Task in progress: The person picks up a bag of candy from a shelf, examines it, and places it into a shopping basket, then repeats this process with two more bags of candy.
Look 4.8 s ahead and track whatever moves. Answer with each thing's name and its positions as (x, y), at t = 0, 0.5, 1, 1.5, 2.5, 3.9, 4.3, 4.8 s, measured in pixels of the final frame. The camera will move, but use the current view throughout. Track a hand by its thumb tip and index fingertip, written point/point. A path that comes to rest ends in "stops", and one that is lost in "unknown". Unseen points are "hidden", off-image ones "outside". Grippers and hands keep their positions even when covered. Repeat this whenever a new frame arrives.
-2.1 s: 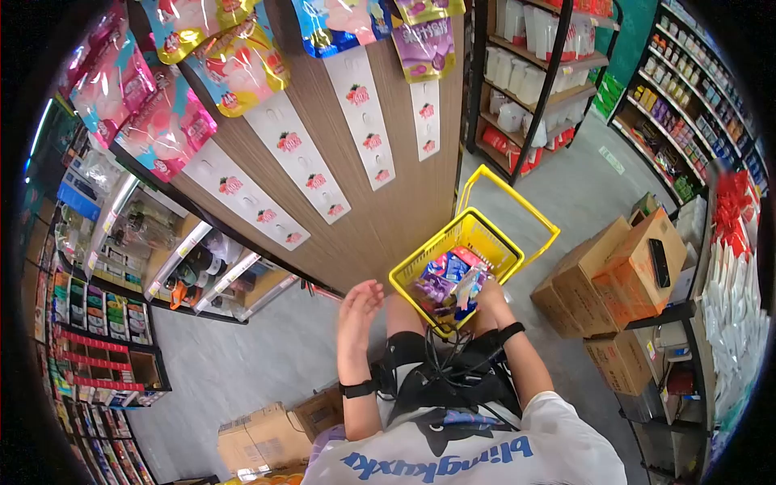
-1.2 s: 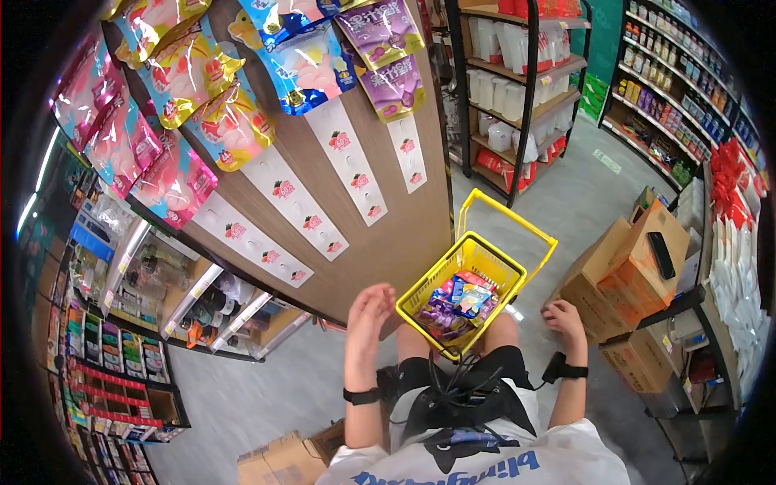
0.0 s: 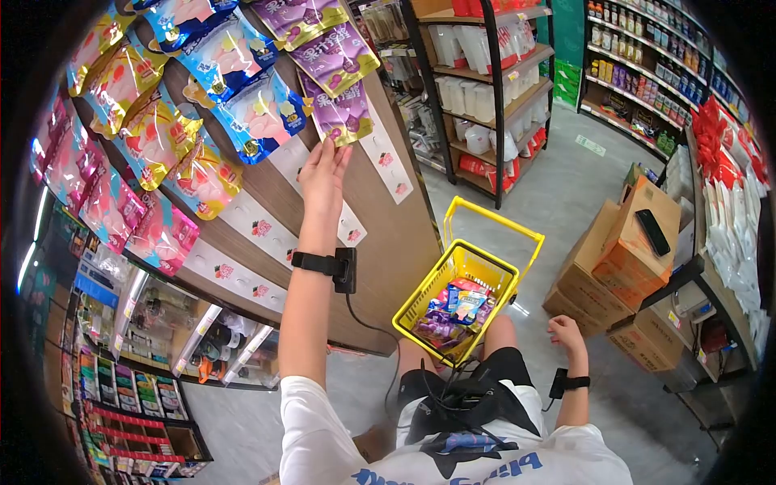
purple grape candy bag: (341, 112) (353, 136) (430, 251) (435, 317) (429, 337) (415, 344) (424, 344) (414, 348)
left hand: (329, 142)/(334, 138) (343, 183)/(352, 177) (395, 299)/(407, 297) (415, 321)/(417, 311) (396, 327)/(395, 335) (389, 337)/(386, 334) (411, 345)/(407, 334) (390, 342)/(386, 337)
right hand: (550, 321)/(550, 324) (545, 326)/(546, 328) (513, 290)/(502, 284) (456, 303)/(458, 298) (447, 320)/(444, 312) (437, 349)/(432, 331) (439, 354)/(434, 332) (436, 364)/(436, 342)

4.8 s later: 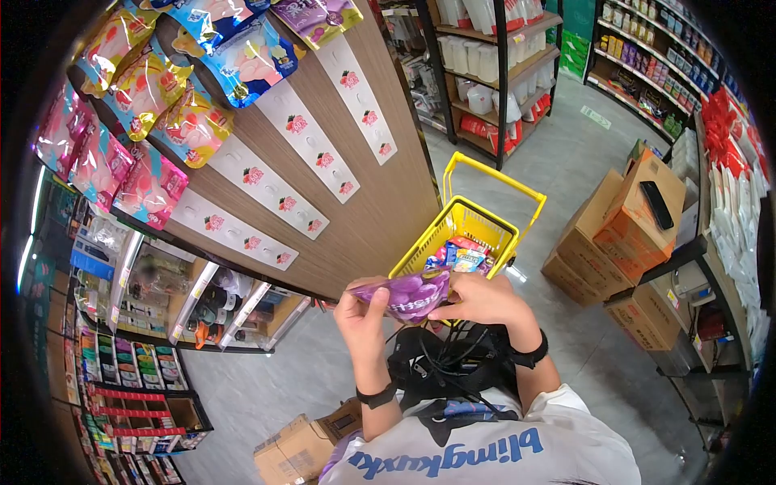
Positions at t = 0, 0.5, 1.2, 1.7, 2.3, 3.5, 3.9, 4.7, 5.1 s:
purple grape candy bag: (409, 296) (407, 292) (423, 294) (418, 291) (392, 243) (419, 257) (475, 242) (465, 260) (459, 250)
left hand: (383, 288)/(379, 283) (378, 285)/(379, 278) (381, 275)/(401, 273) (393, 283)/(395, 267) (410, 301)/(391, 265) (409, 286)/(411, 278) (339, 297)/(346, 289) (330, 301)/(339, 294) (331, 300)/(340, 292)
right hand: (432, 315)/(433, 292) (430, 314)/(431, 299) (426, 289)/(426, 272) (430, 294)/(427, 271) (434, 301)/(430, 279) (445, 267)/(435, 273) (482, 246)/(477, 250) (472, 272)/(469, 272) (484, 271)/(478, 272)

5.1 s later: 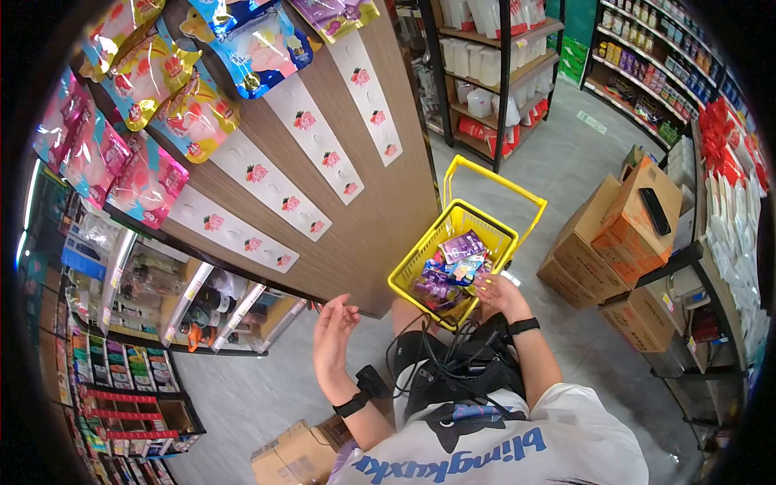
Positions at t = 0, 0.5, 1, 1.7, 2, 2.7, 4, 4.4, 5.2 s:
yellow and light blue candy bag: (196, 118) (196, 118) (196, 118) (202, 101) (385, 172) (429, 283) (420, 277) (424, 277) (437, 292)
left hand: (338, 305)/(346, 297) (325, 265)/(330, 249) (199, 164)/(217, 151) (212, 148)/(221, 130) (349, 216)/(357, 203) (381, 303)/(384, 303) (375, 301)/(379, 302) (379, 302)/(383, 304) (390, 307)/(394, 305)
right hand: (487, 275)/(481, 275) (489, 275)/(483, 275) (492, 272)/(487, 272) (493, 273)/(489, 271) (495, 257)/(487, 254) (457, 290)/(454, 271) (457, 288)/(457, 279) (459, 285)/(460, 276) (460, 278)/(458, 266)

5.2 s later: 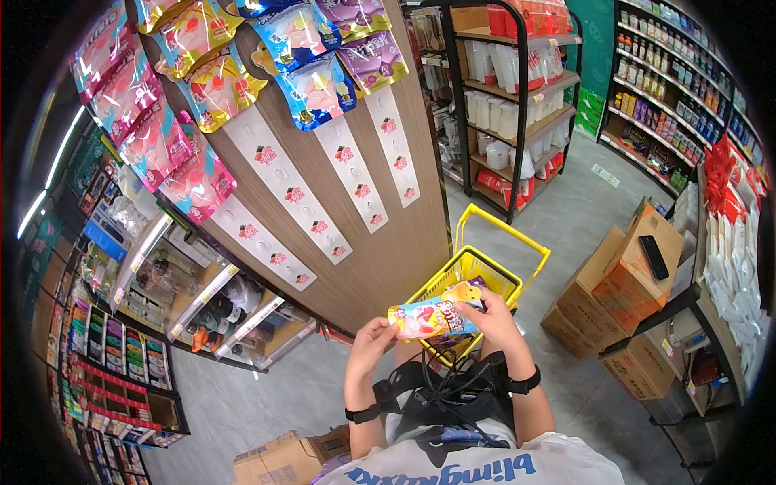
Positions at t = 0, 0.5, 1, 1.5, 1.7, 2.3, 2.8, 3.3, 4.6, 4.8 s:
yellow and light blue candy bag: (436, 316) (438, 322) (427, 307) (429, 305) (431, 307) (435, 316) (435, 308) (439, 307) (439, 295) (439, 295)
left hand: (394, 326)/(397, 326) (398, 327)/(400, 328) (387, 321)/(388, 323) (388, 322)/(391, 324) (390, 324)/(393, 324) (394, 326)/(397, 326) (387, 321)/(389, 320) (388, 320)/(392, 326) (377, 326)/(381, 320) (368, 323)/(372, 316)
right hand: (457, 306)/(456, 295) (463, 305)/(463, 301) (455, 314)/(457, 304) (456, 311)/(458, 301) (456, 311)/(457, 299) (461, 304)/(458, 297) (464, 304)/(466, 304) (459, 305)/(458, 297) (483, 305)/(482, 303) (515, 306)/(513, 307)

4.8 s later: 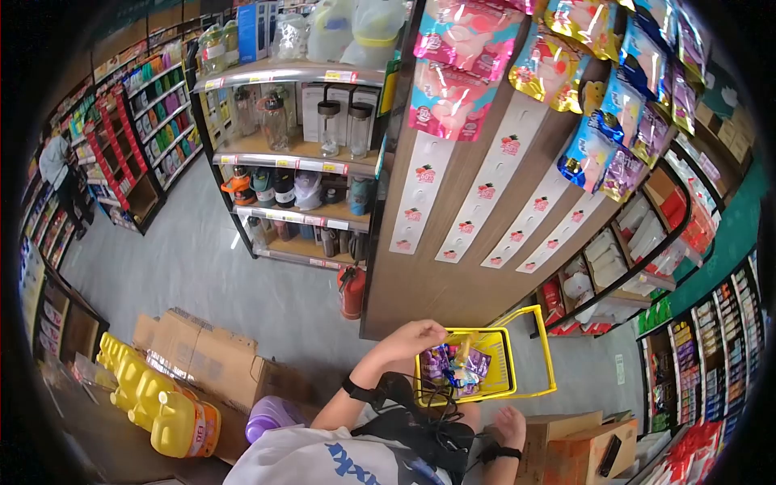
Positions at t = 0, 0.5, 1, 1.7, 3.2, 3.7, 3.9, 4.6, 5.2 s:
pink peach candy bag: (450, 103) (450, 103) (447, 101) (431, 97) (526, 368) (514, 395) (514, 396) (509, 403) (523, 411)
left hand: (441, 338)/(444, 333) (420, 166)/(423, 165) (443, 132)/(448, 136) (405, 129)/(414, 122) (479, 350)/(478, 348) (475, 371)/(470, 367) (479, 377)/(472, 369) (483, 381)/(474, 373) (501, 382)/(499, 365)
right hand: (511, 407)/(508, 406) (532, 469)/(529, 466) (523, 477)/(520, 474) (524, 465)/(522, 463) (557, 408)/(557, 396) (538, 407)/(540, 399) (533, 408)/(539, 399) (511, 411)/(526, 396) (518, 416)/(528, 400)

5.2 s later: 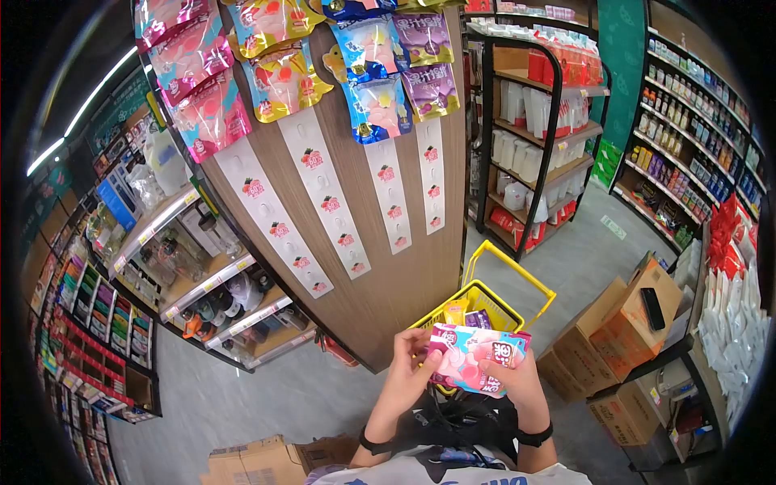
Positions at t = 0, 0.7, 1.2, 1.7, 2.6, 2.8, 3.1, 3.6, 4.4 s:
pink peach candy bag: (478, 358) (460, 367) (458, 367) (458, 367) (461, 367) (459, 364) (443, 353) (491, 337) (456, 366)
left hand: (434, 347)/(426, 334) (433, 350)/(432, 347) (428, 346)/(430, 347) (428, 347)/(431, 345) (435, 350)/(436, 350) (430, 346)/(430, 345) (409, 337)/(408, 332) (395, 336)/(398, 343) (448, 373)/(446, 359)
right hand: (479, 364)/(483, 343) (464, 374)/(463, 358) (462, 376)/(462, 356) (460, 380)/(463, 352) (461, 380)/(467, 351) (461, 377)/(465, 349) (484, 355)/(486, 346) (534, 331)/(535, 327) (475, 366)/(473, 356)

